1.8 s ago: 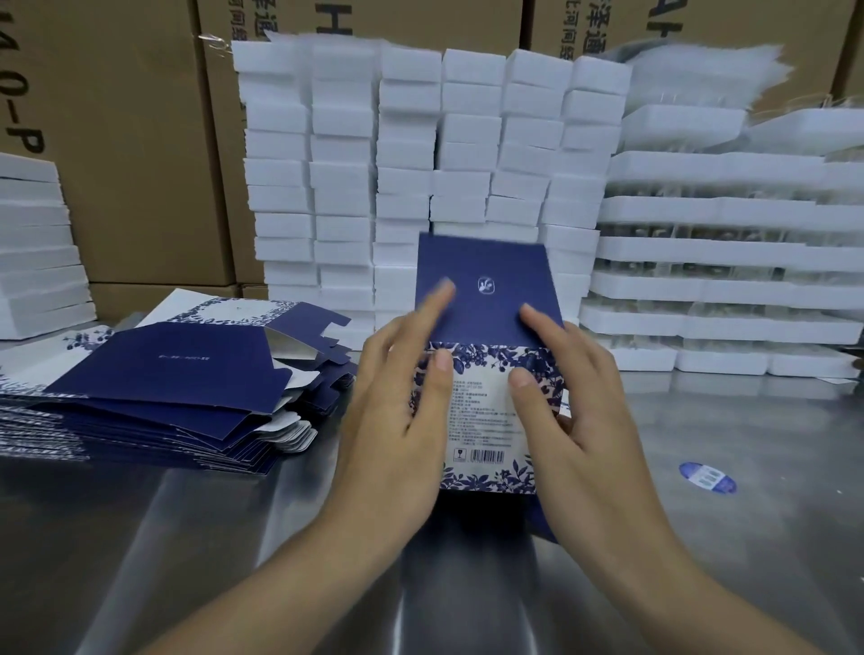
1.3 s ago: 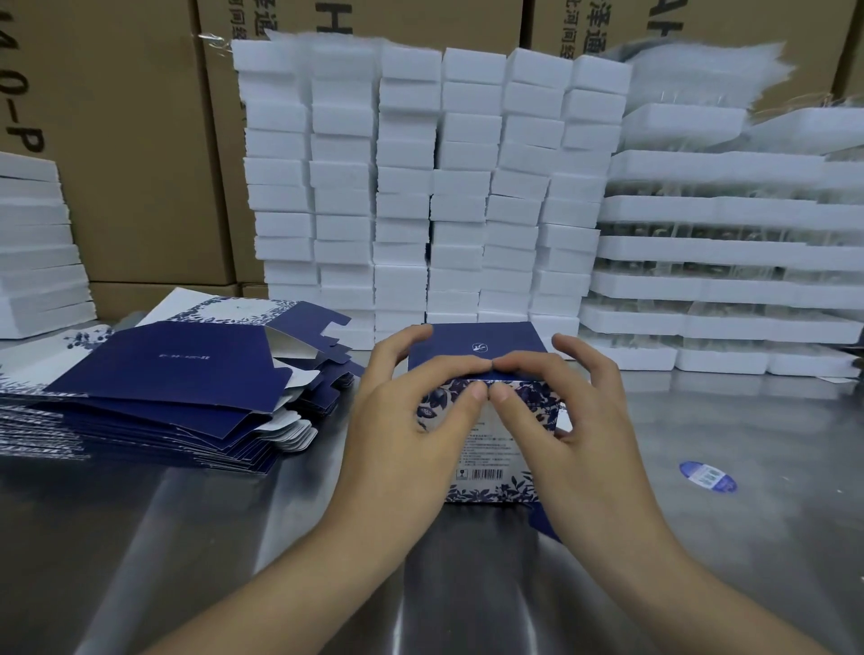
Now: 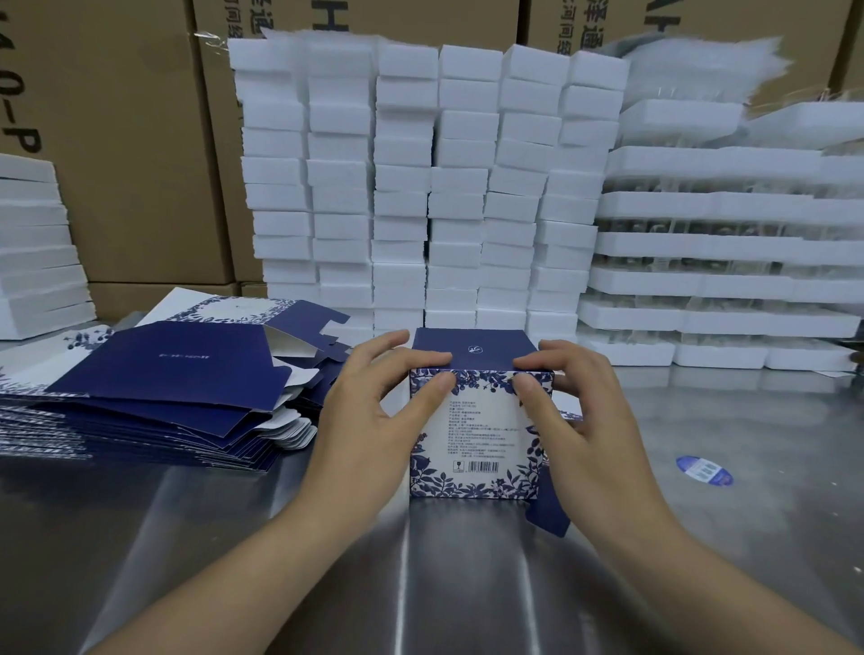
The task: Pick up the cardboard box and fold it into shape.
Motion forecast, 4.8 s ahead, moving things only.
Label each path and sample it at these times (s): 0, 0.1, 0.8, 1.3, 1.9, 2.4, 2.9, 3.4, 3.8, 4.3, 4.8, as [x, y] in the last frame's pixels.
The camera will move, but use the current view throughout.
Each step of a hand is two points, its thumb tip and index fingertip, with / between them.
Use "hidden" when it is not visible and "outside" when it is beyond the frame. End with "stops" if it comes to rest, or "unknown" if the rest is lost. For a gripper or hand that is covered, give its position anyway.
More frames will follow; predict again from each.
navy and white floral cardboard box: [477, 413] [477, 414] [473, 400] [476, 400] [469, 395] [472, 395] [472, 390] [471, 391] [450, 389] [450, 403] [445, 392]
left hand: [450, 372]/[450, 353] [444, 368]/[450, 356] [455, 415]/[457, 321] [461, 400]/[464, 362] [456, 392]/[465, 397] [441, 379]/[449, 378] [450, 385]/[438, 360] [456, 402]/[442, 363] [416, 356]/[398, 312] [455, 385]/[490, 313] [474, 396]/[522, 299]
right hand: [520, 377]/[516, 369] [522, 374]/[518, 369] [511, 442]/[507, 332] [506, 398]/[506, 362] [501, 400]/[491, 401] [508, 398]/[505, 380] [518, 397]/[529, 361] [511, 400]/[533, 370] [539, 406]/[525, 353] [447, 465]/[456, 348] [451, 454]/[452, 361]

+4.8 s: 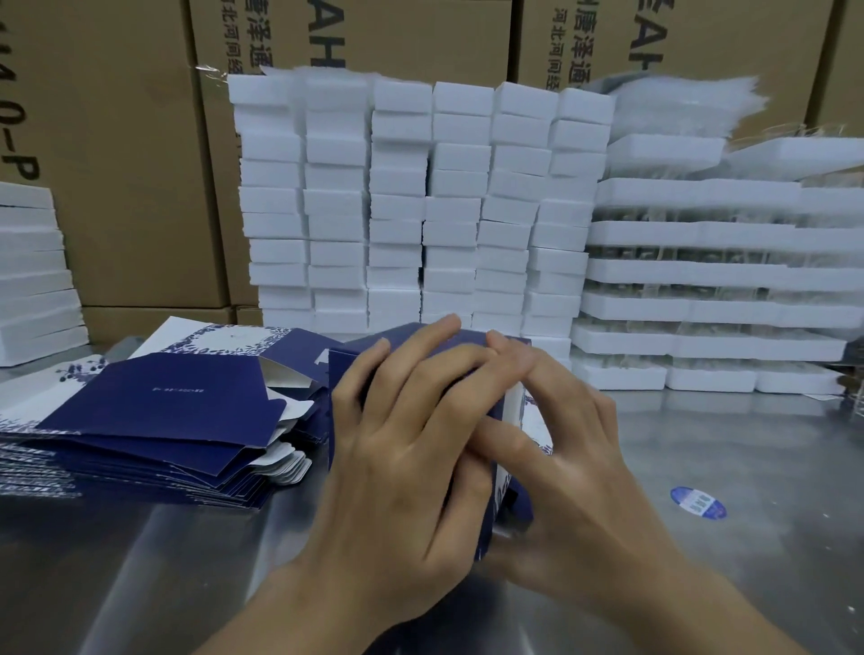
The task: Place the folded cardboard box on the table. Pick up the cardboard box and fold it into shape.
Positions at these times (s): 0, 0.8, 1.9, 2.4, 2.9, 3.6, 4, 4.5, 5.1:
navy and white floral cardboard box: [439, 432] [650, 421] [579, 362] [534, 366] [531, 362] [549, 356] [565, 347] stops
navy and white floral cardboard box: [529, 429] [480, 449] [429, 467] [433, 469] [434, 466] [436, 461] [457, 471] [479, 444] [530, 439]
left hand: [468, 443]/[513, 350] [490, 509]/[481, 463] [508, 530]/[474, 497] [504, 546]/[485, 497] [507, 536]/[490, 488] [511, 532]/[494, 487] [447, 458]/[432, 437] [384, 391]/[390, 388] [498, 439]/[516, 413]
right hand: [445, 498]/[446, 407] [628, 406]/[713, 367] [612, 464]/[602, 409] [593, 472]/[587, 462] [561, 425]/[556, 397] [577, 410]/[584, 425] [579, 477]/[581, 488] [568, 419]/[568, 489] [587, 390]/[494, 410]

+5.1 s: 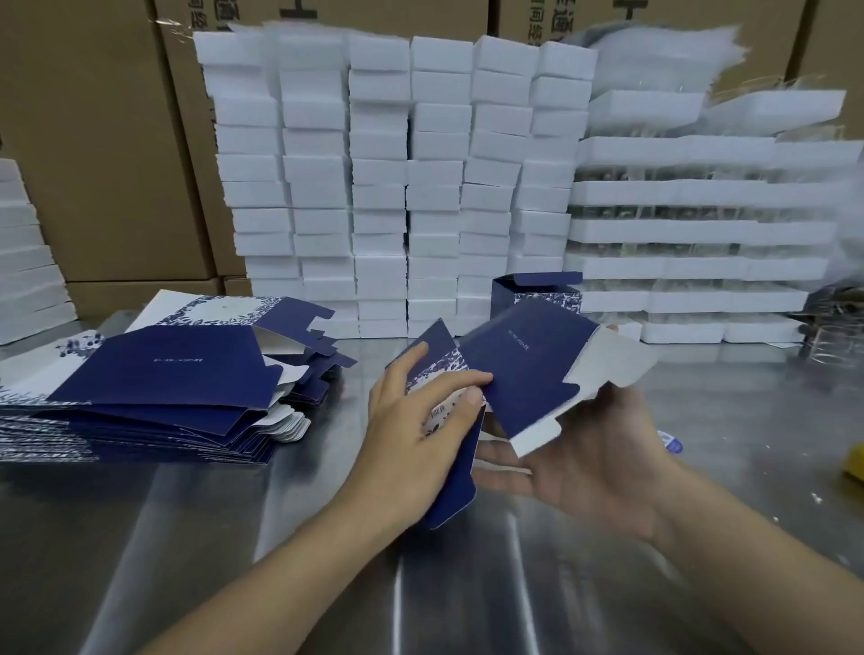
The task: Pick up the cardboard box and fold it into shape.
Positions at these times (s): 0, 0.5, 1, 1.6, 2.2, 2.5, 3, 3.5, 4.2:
navy and white floral cardboard box: [506, 392] [499, 404] [466, 345] [501, 365] [462, 381] [455, 380] [460, 387] [468, 409] [491, 374]
left hand: [478, 393]/[494, 369] [474, 411]/[478, 381] [439, 387]/[367, 295] [439, 347]/[423, 327] [443, 350]/[390, 307] [499, 421]/[436, 314] [440, 355]/[445, 333] [447, 346]/[475, 343] [490, 383]/[463, 321]
right hand: [558, 346]/[475, 368] [572, 365]/[526, 370] [520, 407]/[513, 410] [572, 331]/[527, 342] [496, 408]/[534, 306] [510, 410]/[518, 322] [527, 377]/[521, 317] [508, 386]/[528, 321] [560, 347]/[561, 361]

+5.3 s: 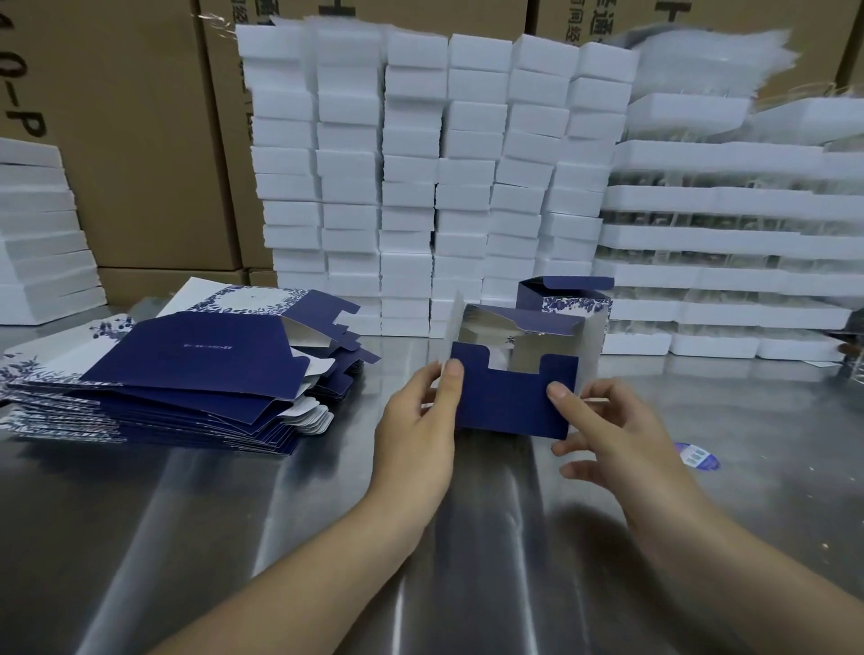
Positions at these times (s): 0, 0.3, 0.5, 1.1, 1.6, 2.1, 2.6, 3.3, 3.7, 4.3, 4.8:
navy and white floral cardboard box: [520, 367] [533, 377] [532, 370] [539, 324] [507, 343] [516, 341] [489, 348] [540, 358] [578, 330] [567, 327] [535, 350]
left hand: [450, 353]/[468, 359] [462, 362]/[495, 379] [481, 368]/[480, 376] [484, 395]/[487, 385] [483, 392]/[540, 456] [467, 395]/[521, 414] [437, 389]/[463, 380] [467, 403]/[495, 391] [541, 427]/[550, 485] [519, 400]/[533, 465] [514, 404]/[442, 328]
right hand: [553, 384]/[565, 395] [554, 380]/[544, 398] [565, 407]/[559, 398] [516, 411]/[534, 451] [512, 411]/[528, 462] [541, 410]/[539, 450] [576, 351]/[566, 406] [583, 434]/[586, 439] [578, 372]/[552, 394] [523, 395]/[543, 449] [567, 394]/[589, 429]

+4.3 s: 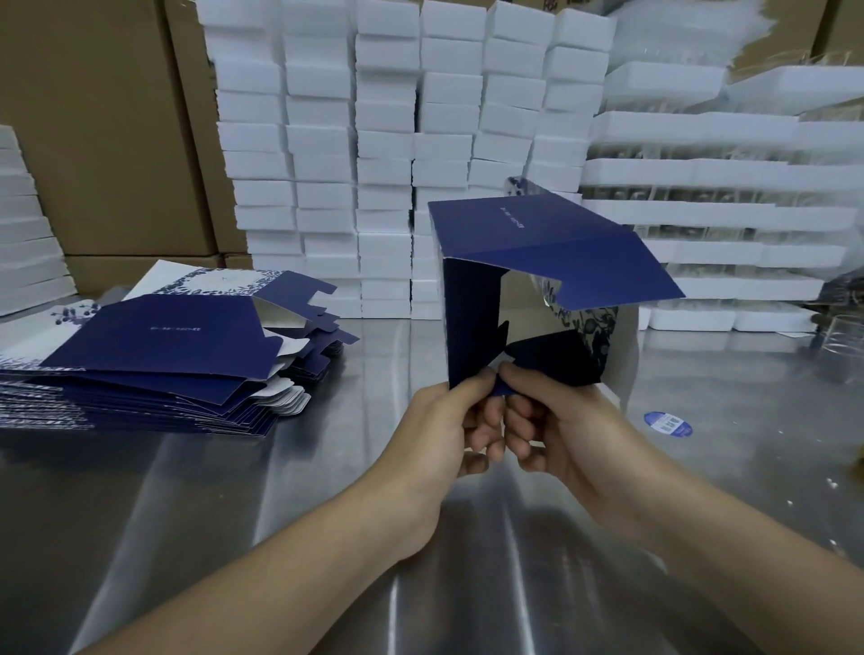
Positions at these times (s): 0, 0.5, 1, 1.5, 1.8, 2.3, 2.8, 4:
navy and white floral cardboard box: [537, 294] [508, 321] [499, 371] [481, 372] [467, 345] [492, 328] [468, 288] [491, 354]
left hand: [491, 370]/[503, 433] [487, 375]/[414, 301] [436, 321]/[452, 322] [432, 347]/[419, 322] [408, 358]/[401, 329] [469, 367]/[470, 389] [483, 362]/[494, 418] [471, 390]/[445, 301]
right hand: [495, 364]/[515, 417] [542, 365]/[562, 398] [549, 326]/[581, 401] [512, 364]/[572, 388] [514, 353]/[546, 349] [521, 382]/[541, 427] [490, 387]/[508, 425] [570, 350]/[598, 385]

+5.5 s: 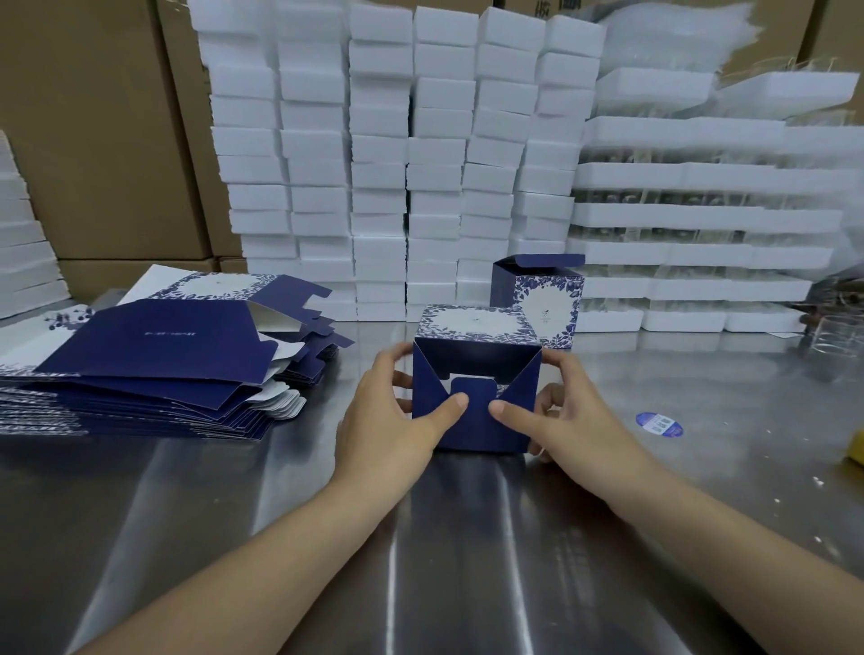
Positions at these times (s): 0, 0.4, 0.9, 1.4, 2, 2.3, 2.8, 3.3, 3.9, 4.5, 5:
navy and white floral cardboard box: [475, 380] [470, 379] [473, 376] [475, 359] [478, 364] [480, 363] [495, 356] [479, 336] [487, 324] [480, 323] [496, 322]
left hand: [466, 387]/[417, 334] [438, 370]/[429, 321] [482, 416]/[441, 322] [454, 388]/[418, 296] [452, 373]/[422, 296] [451, 373]/[423, 294] [445, 389]/[439, 301] [416, 314]/[406, 303] [457, 342]/[431, 333] [357, 339]/[378, 360] [389, 348]/[412, 335]
right hand: [488, 402]/[519, 355] [506, 382]/[521, 325] [482, 429]/[523, 315] [500, 382]/[542, 302] [502, 389]/[545, 305] [494, 386]/[540, 302] [556, 322]/[526, 325] [524, 394]/[544, 304] [542, 334]/[523, 332] [581, 363]/[584, 305] [580, 358]/[557, 328]

